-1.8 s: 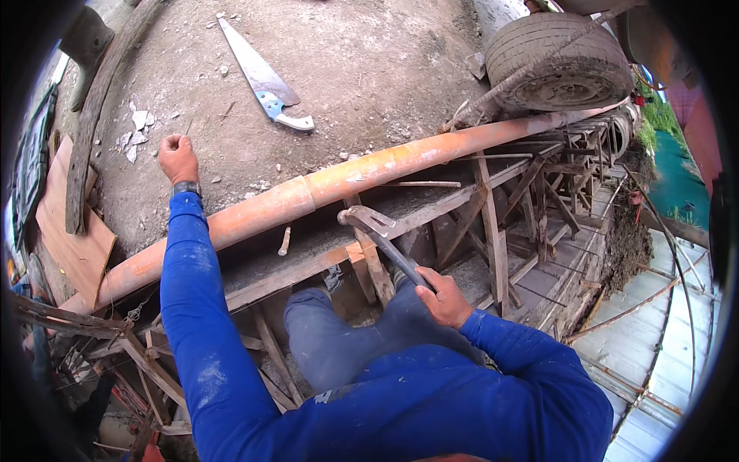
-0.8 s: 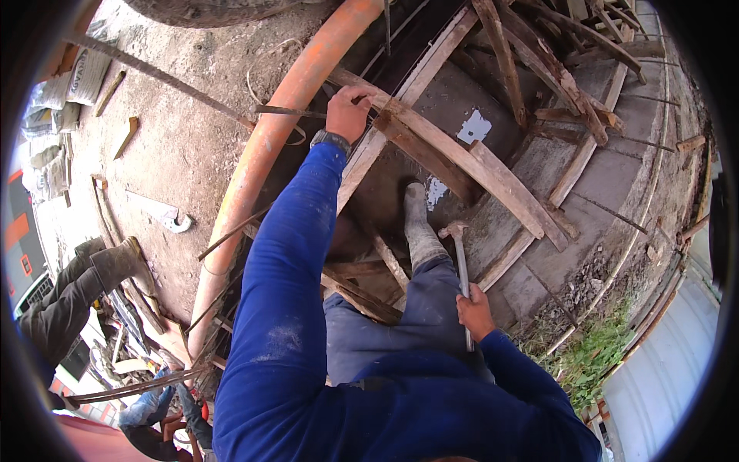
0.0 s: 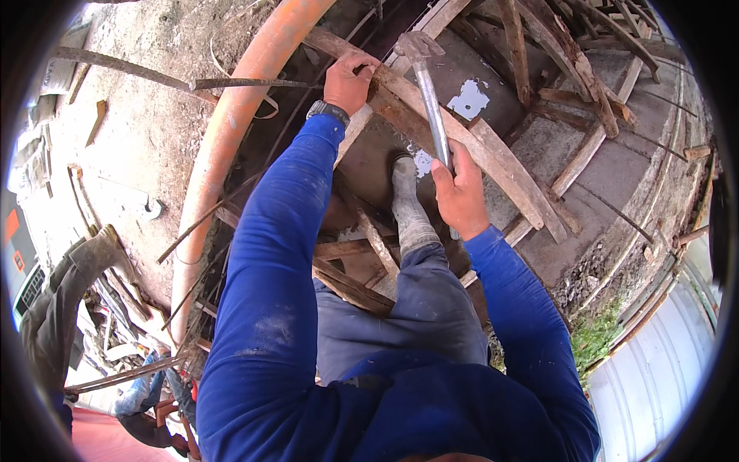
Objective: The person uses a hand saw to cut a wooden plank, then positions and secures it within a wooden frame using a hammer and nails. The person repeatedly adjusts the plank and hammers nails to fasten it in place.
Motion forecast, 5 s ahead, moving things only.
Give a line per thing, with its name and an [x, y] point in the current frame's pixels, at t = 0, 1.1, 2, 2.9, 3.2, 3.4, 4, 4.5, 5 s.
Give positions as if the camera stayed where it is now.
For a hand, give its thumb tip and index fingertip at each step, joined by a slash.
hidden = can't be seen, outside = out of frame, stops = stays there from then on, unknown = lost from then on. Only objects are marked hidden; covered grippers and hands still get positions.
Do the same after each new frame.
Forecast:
claw hammer with metal handle: [434, 115] [417, 113] [417, 111] [443, 150] [440, 159] [429, 149] [434, 157] [390, 189] [228, 147]
metal nail: [372, 69] [376, 67] [366, 85] stops
left hand: [372, 69]/[377, 63] [380, 70]/[379, 62] [357, 98]/[356, 90] [369, 137]/[366, 120] [337, 137]/[326, 112] [343, 151]/[333, 128] [367, 170]/[360, 148] [378, 253]/[377, 236] [356, 303]/[357, 294]
right hand: [437, 164]/[443, 145] [430, 158]/[435, 140] [422, 157]/[427, 143] [440, 194]/[441, 184] [437, 201]/[441, 191] [429, 190]/[430, 183] [431, 196]/[435, 182] [404, 228]/[408, 209] [250, 197]/[239, 163]

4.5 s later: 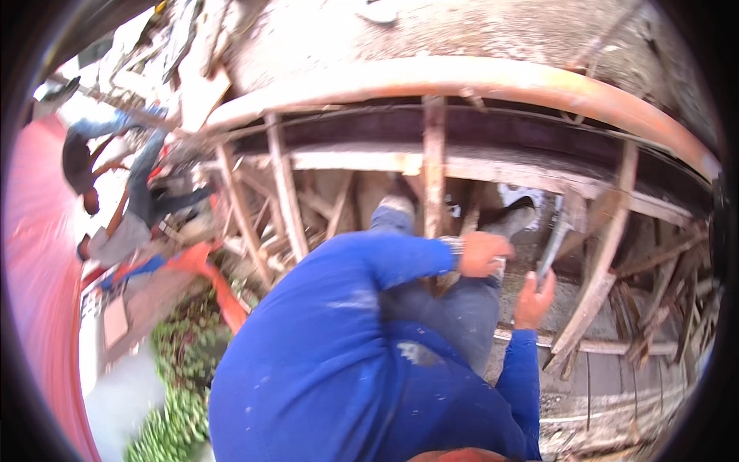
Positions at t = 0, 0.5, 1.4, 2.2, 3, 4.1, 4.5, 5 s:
claw hammer with metal handle: [553, 246] [544, 100] [504, 4] [508, 12] stops
left hand: [498, 268]/[508, 256] [424, 272]/[431, 266] [437, 260]/[445, 254] [545, 192]/[553, 187] [598, 181]/[598, 181] [604, 186]/[606, 187] stops
right hand: [531, 275]/[541, 266] [539, 160]/[557, 132] [515, 84]/[518, 71] [528, 273]/[529, 269] [635, 202]/[640, 193] [630, 190]/[632, 196] [620, 192]/[622, 196] [618, 196]/[621, 200]

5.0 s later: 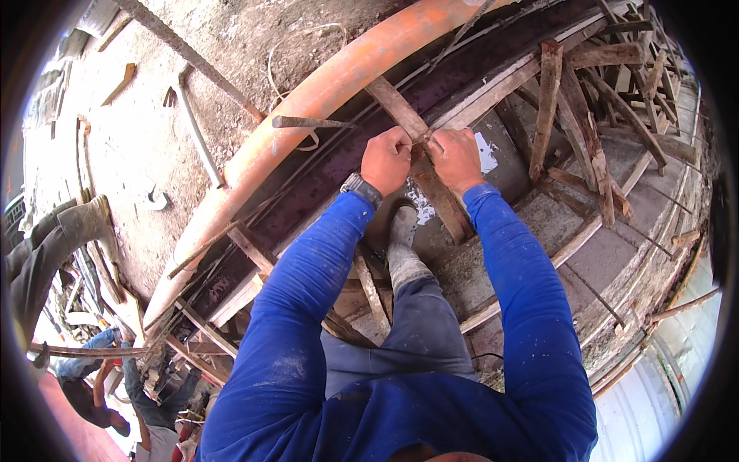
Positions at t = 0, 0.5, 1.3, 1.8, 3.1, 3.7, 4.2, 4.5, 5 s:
left hand: [404, 148]/[405, 148] [397, 148]/[398, 148] [398, 158]/[398, 156] [414, 157]/[415, 155] [419, 147]/[421, 146] [401, 146]/[403, 144] [412, 151]/[413, 150] [422, 135]/[424, 134] [409, 132]/[410, 131]

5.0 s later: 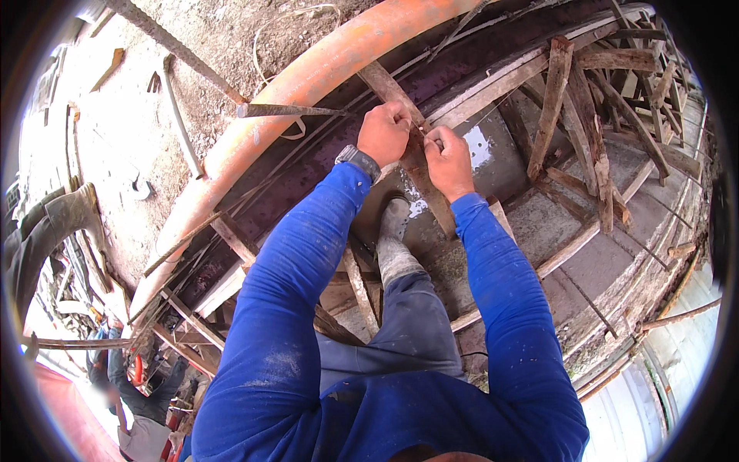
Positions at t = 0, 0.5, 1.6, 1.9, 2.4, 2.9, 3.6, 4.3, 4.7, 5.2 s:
left hand: [404, 123]/[405, 122] [403, 130]/[404, 128] [413, 135]/[412, 131] [396, 151]/[396, 143] [317, 240]/[307, 215] [310, 285]/[297, 259] [277, 315]/[278, 312] [262, 332]/[265, 330] [254, 331]/[258, 328] [261, 338]/[265, 336]
right hand: [428, 142]/[430, 143] [438, 128]/[440, 130] [424, 117]/[428, 116] [438, 122]/[441, 120] [439, 138]/[432, 122] [359, 216]/[353, 205] [241, 291]/[236, 286] [240, 286]/[240, 273] [233, 294]/[230, 278] [222, 302]/[221, 287]

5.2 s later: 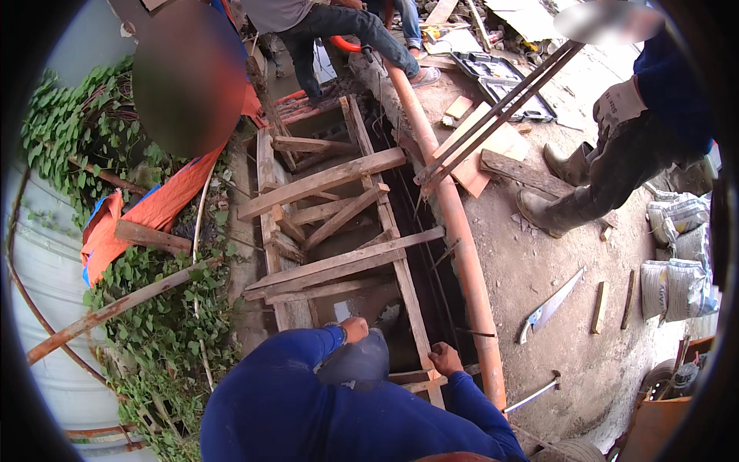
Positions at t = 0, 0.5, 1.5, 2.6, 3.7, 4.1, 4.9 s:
left hand: [367, 335]/[366, 336] [379, 321]/[377, 319] [367, 328]/[367, 325] [421, 341]/[418, 340] [444, 308]/[451, 291] [464, 314]/[469, 302] [436, 326]/[438, 322]
right hand: [430, 355]/[436, 349] [453, 386]/[459, 373] [430, 418]/[434, 414] [381, 461]/[381, 461] [403, 427]/[403, 426] [400, 427]/[400, 426] [407, 431]/[406, 430]

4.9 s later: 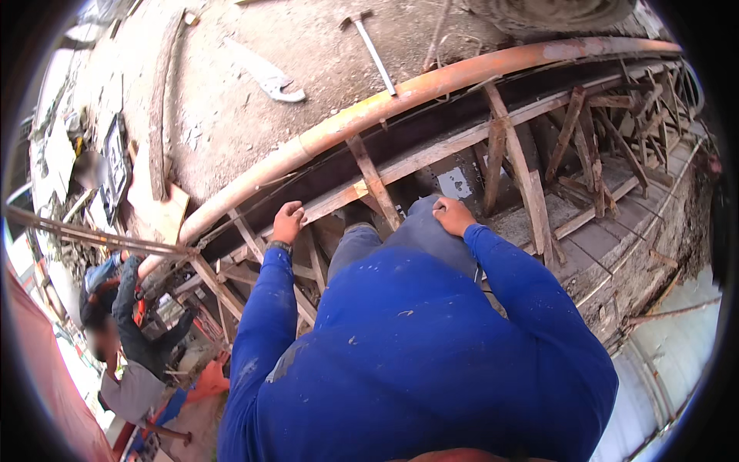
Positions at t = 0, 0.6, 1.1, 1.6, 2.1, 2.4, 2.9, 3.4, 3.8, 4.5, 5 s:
left hand: [301, 208]/[300, 202] [310, 213]/[308, 206] [334, 238]/[332, 231] [328, 239]/[328, 233] [319, 237]/[320, 231] [318, 230]/[318, 224] [315, 221]/[316, 216] [317, 215]/[318, 210] [323, 215]/[323, 211] [336, 232]/[335, 227] [341, 233]/[340, 227]
right hand: [434, 210]/[437, 208] [437, 210]/[439, 207] [438, 201]/[440, 199] [430, 205]/[432, 202] [424, 209]/[425, 205] [424, 207]/[426, 205] [421, 205]/[422, 204] [422, 204]/[422, 202] [425, 203]/[427, 202] [442, 195]/[443, 193] [441, 192]/[442, 188]

